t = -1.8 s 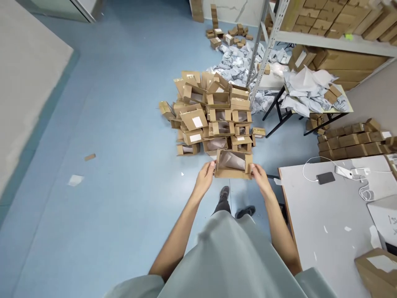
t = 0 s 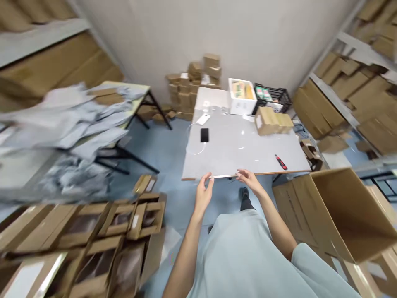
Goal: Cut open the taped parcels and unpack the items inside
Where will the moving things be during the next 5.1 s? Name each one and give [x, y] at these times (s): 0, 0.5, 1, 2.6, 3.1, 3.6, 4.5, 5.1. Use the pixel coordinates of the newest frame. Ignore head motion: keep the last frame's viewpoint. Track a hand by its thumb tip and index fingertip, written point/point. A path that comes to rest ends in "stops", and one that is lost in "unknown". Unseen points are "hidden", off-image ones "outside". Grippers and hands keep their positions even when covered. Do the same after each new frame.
small taped parcel with white labels: [287, 123] [287, 123] [287, 123] [243, 155] [242, 160] [245, 154] [244, 149] [246, 155]
left hand: [213, 177]/[212, 173] [270, 143]/[267, 142] [286, 128]/[284, 127] [238, 156]/[232, 146] [239, 164]/[231, 156] unknown
right hand: [236, 174]/[236, 171] [282, 144]/[282, 143] [282, 126]/[285, 126] [253, 162]/[249, 154] [252, 163]/[255, 155] [254, 150]/[254, 152] [255, 148]/[254, 149] [257, 150]/[255, 153]

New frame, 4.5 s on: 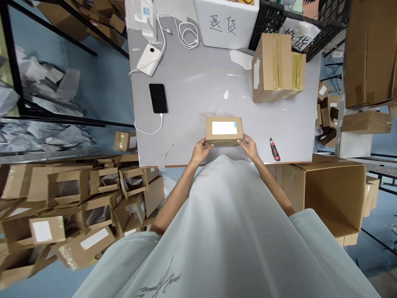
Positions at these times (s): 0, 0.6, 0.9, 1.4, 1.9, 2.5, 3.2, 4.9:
small taped parcel with white labels: [224, 131] [225, 140] [226, 140] [225, 135] [225, 135] [224, 138] [221, 137] [224, 132]
left hand: [213, 145]/[211, 139] [205, 143]/[206, 138] [209, 150]/[207, 138] [210, 145]/[208, 139] [206, 145]/[208, 141] [206, 141]/[205, 139] [202, 138]/[204, 138] [207, 131]/[211, 132]
right hand: [237, 139]/[238, 134] [241, 140]/[240, 139] [240, 150]/[242, 140] [238, 142]/[238, 137] unknown

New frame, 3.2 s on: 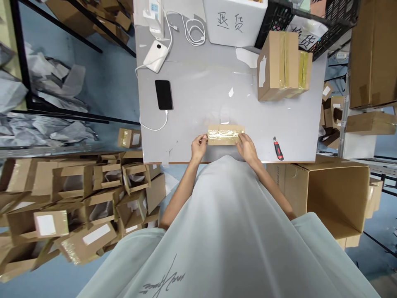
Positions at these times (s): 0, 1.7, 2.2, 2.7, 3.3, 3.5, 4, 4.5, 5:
small taped parcel with white labels: [225, 135] [228, 130] [229, 136] [230, 136] [231, 136] [231, 136] [213, 136] [224, 139] [227, 142]
left hand: [206, 135]/[208, 135] [213, 128]/[216, 129] [216, 135]/[218, 142] unknown
right hand: [236, 141]/[236, 134] [241, 132]/[240, 128] [239, 138]/[238, 142] unknown

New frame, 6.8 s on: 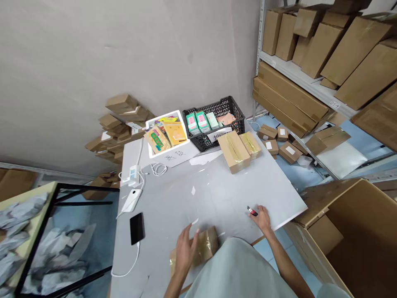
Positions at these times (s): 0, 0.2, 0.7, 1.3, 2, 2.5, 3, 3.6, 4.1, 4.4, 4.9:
small taped parcel with white labels: [197, 249] [200, 249] [201, 248] [196, 252] [194, 255] [196, 254] [198, 252] [192, 255] [198, 248] [197, 253] [194, 257]
red and black utility knife: [254, 213] [253, 218] [211, 228] [187, 268] [186, 264] [192, 257] [204, 250] [231, 227] [208, 242] [208, 247] [200, 256]
left hand: [197, 231]/[194, 224] [187, 247]/[179, 237] [195, 269]/[187, 242] [193, 274]/[188, 240] [195, 274]/[189, 241] [195, 271]/[189, 240] [196, 270]/[191, 240] [184, 279]/[180, 246] [190, 272]/[190, 241] [187, 268]/[188, 243] [183, 270]/[184, 248]
right hand: [249, 215]/[254, 210] [249, 219]/[253, 216] [215, 231]/[217, 225] [192, 269]/[194, 259] [187, 266]/[196, 258] [194, 259]/[202, 252] [204, 253]/[212, 250] [231, 223]/[240, 232] [202, 249]/[214, 231] [208, 248]/[215, 235] [202, 258]/[207, 242]

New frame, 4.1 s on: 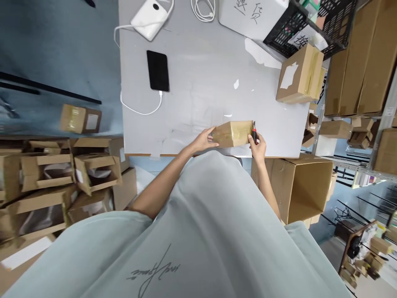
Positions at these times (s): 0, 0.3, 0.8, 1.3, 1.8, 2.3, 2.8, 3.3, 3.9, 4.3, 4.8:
red and black utility knife: [254, 134] [252, 137] [244, 139] [244, 138] [226, 145] [226, 146] [224, 146] [224, 151] [222, 145] [222, 145] [241, 145]
left hand: [220, 145]/[216, 125] [222, 141]/[226, 125] [217, 140]/[219, 126] [218, 130]/[217, 129] [217, 130]/[217, 128] [217, 129]/[218, 129] [216, 129]/[218, 130] [216, 128]/[217, 129] [216, 129]/[217, 129] [216, 129]/[218, 131] [218, 132]/[219, 128]
right hand: [245, 135]/[248, 131] [249, 138]/[250, 134] [241, 141]/[243, 135] [241, 141]/[243, 133] [224, 143]/[221, 138] [223, 142]/[219, 138] [224, 147]/[218, 147] [226, 155]/[223, 150] [223, 145]/[218, 140] [223, 146]/[219, 146] [237, 146]/[238, 141]

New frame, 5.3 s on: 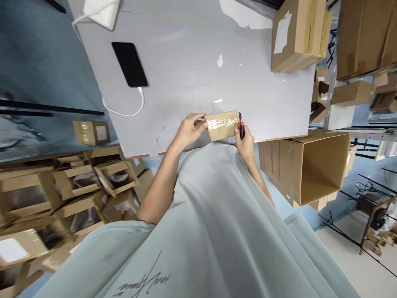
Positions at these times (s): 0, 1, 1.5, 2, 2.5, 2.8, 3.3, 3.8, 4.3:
small taped parcel with white labels: [222, 125] [223, 125] [223, 128] [224, 127] [225, 130] [226, 129] [215, 130] [218, 130] [223, 125]
red and black utility knife: [241, 127] [239, 129] [240, 132] [240, 133] [241, 137] [242, 136] [250, 135] [243, 130] [240, 120]
left hand: [204, 123]/[207, 114] [236, 135]/[238, 122] [236, 137]/[238, 124] [236, 138]/[238, 125] [237, 142]/[238, 127] [237, 143]/[238, 126] [224, 145]/[220, 116] [205, 143]/[199, 117] [219, 143]/[210, 111]
right hand: [237, 129]/[237, 125] [238, 133]/[243, 124] [240, 137]/[241, 132] [240, 139]/[242, 135] [241, 142]/[242, 137] [243, 142]/[243, 138] [247, 133]/[243, 138] [240, 127]/[238, 133] [240, 123]/[238, 122]

